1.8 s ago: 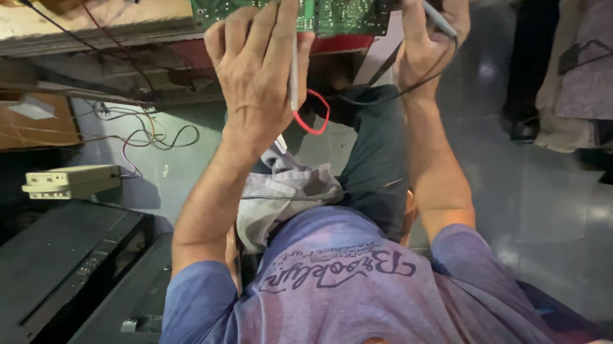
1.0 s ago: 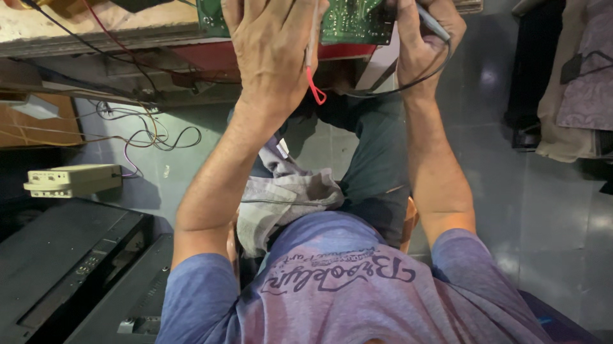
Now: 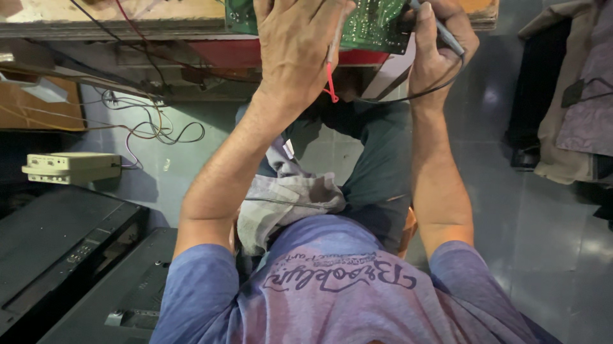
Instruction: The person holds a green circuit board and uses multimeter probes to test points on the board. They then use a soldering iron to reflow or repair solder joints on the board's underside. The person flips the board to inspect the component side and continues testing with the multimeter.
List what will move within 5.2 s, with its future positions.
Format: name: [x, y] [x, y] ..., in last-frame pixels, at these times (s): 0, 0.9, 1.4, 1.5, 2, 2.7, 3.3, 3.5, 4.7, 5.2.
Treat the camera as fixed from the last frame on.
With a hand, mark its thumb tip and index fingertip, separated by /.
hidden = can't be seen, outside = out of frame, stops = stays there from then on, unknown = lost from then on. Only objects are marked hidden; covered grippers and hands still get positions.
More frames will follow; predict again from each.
red-tipped multimeter probe: [336, 38] outside outside outside outside outside outside outside [253, 5] [259, 4]
black-tipped multimeter probe: [440, 30] outside outside outside outside outside outside outside hidden hidden
left hand: [339, 11]/outside outside outside outside unknown
right hand: [426, 11]/[421, 4] outside outside outside outside outside outside outside unknown

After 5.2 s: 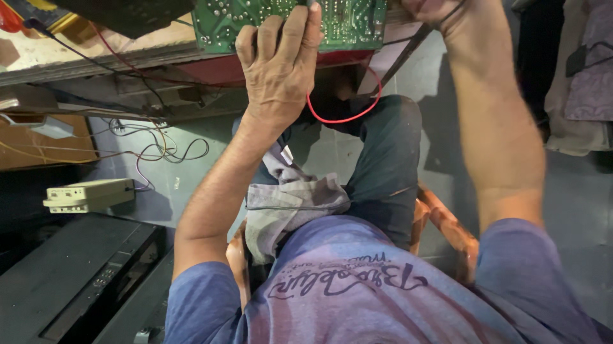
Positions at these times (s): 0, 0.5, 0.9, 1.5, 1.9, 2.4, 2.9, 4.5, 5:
red-tipped multimeter probe: [311, 33] [317, 59] [174, 159] [216, 183] [222, 176] [229, 181] [229, 180] hidden hidden
black-tipped multimeter probe: hidden hidden [458, 101] [428, 153] [416, 152] [398, 150] [391, 150] [347, 126] [304, 156]
left hand: [309, 35]/[308, 6] [315, 91]/[313, 65] [181, 156]/[173, 144] [223, 177]/[221, 172] [229, 168]/[227, 167] [232, 178]/[232, 175] [229, 178]/[230, 175] unknown

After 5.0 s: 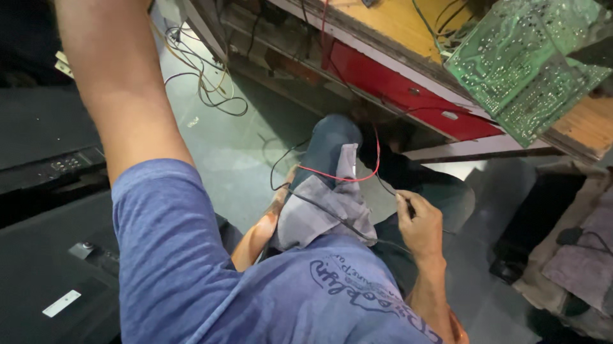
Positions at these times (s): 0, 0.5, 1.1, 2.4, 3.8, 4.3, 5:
green circuit board: [532, 62] [532, 62] [532, 62] [572, 124] outside outside outside
yellow soldering iron: hidden hidden [404, 233] [602, 189] outside outside outside
right hand: [399, 197]/[400, 191] [382, 194]/[385, 181] [380, 247]/[411, 251] [559, 164]/[579, 161] outside outside outside

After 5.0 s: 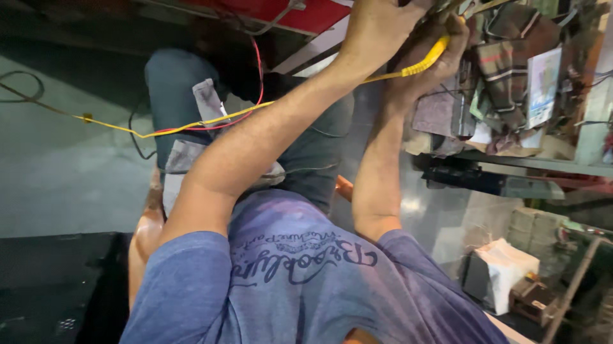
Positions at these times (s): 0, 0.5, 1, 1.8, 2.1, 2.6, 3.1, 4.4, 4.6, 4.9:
green circuit board: [431, 10] [407, 11] outside outside outside outside outside outside outside outside
yellow soldering iron: [448, 34] [432, 26] [450, 25] [518, 16] [570, 11] outside outside outside outside [597, 18]
right hand: [439, 23]/[443, 14] [423, 11]/[424, 8] [444, 3]/outside outside outside outside outside outside outside outside

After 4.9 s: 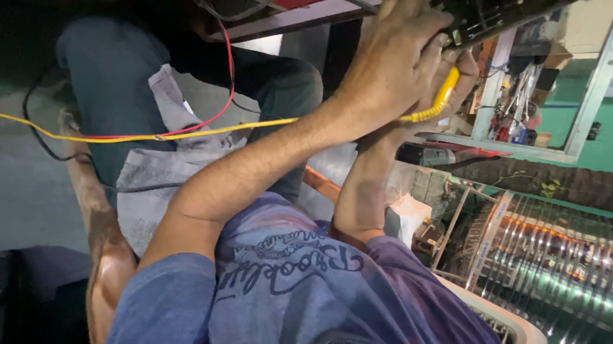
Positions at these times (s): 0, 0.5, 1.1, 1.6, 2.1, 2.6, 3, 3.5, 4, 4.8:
green circuit board: [488, 15] [468, 14] [357, 13] [322, 21] [253, 34] [226, 40] [223, 40] [232, 41] [247, 46] outside
yellow soldering iron: [451, 78] [419, 84] [411, 78] [402, 77] [407, 101] [351, 121] [340, 113] [334, 103] [350, 106] [398, 33]
left hand: [441, 42]/[450, 20] [387, 64]/[391, 51] [337, 32]/[339, 10] [300, 24]/[299, 0] [256, 23]/[266, 20] [221, 31]/[231, 28] [217, 25]/[223, 26] [215, 30]/[224, 26] [231, 43]/[237, 30] [246, 64]/[249, 21]
right hand: [429, 55]/[445, 47] [403, 80]/[408, 71] [365, 63]/[385, 63] [353, 83]/[389, 65] [420, 131]/[410, 94] [364, 123]/[347, 112] [352, 113]/[334, 102] [343, 107]/[327, 94] [355, 108]/[347, 94] [377, 31]/[399, 12]

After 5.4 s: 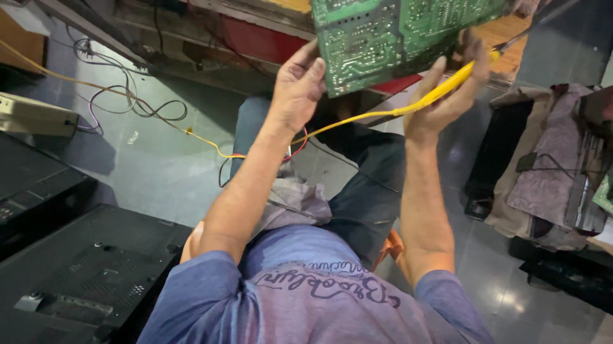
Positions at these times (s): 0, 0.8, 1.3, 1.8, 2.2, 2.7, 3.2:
green circuit board: [397, 31] [372, 45] [412, 42] [396, 60] [387, 61] [450, 38] [467, 46]
yellow soldering iron: [479, 65] [495, 53] [506, 53] [506, 72] [508, 75] [506, 118] [503, 115]
left hand: [322, 61]/[328, 36] [348, 95]/[351, 74] [362, 77]/[363, 54] [362, 97]/[364, 75] [361, 105]/[363, 84] [413, 92]/[417, 79] [421, 74]/[430, 65]
right hand: [445, 58]/[485, 39] [466, 56]/[494, 31] [479, 49]/[510, 27] [475, 67]/[507, 48] [475, 70]/[506, 52] [460, 113]/[505, 97] [466, 106]/[495, 96]

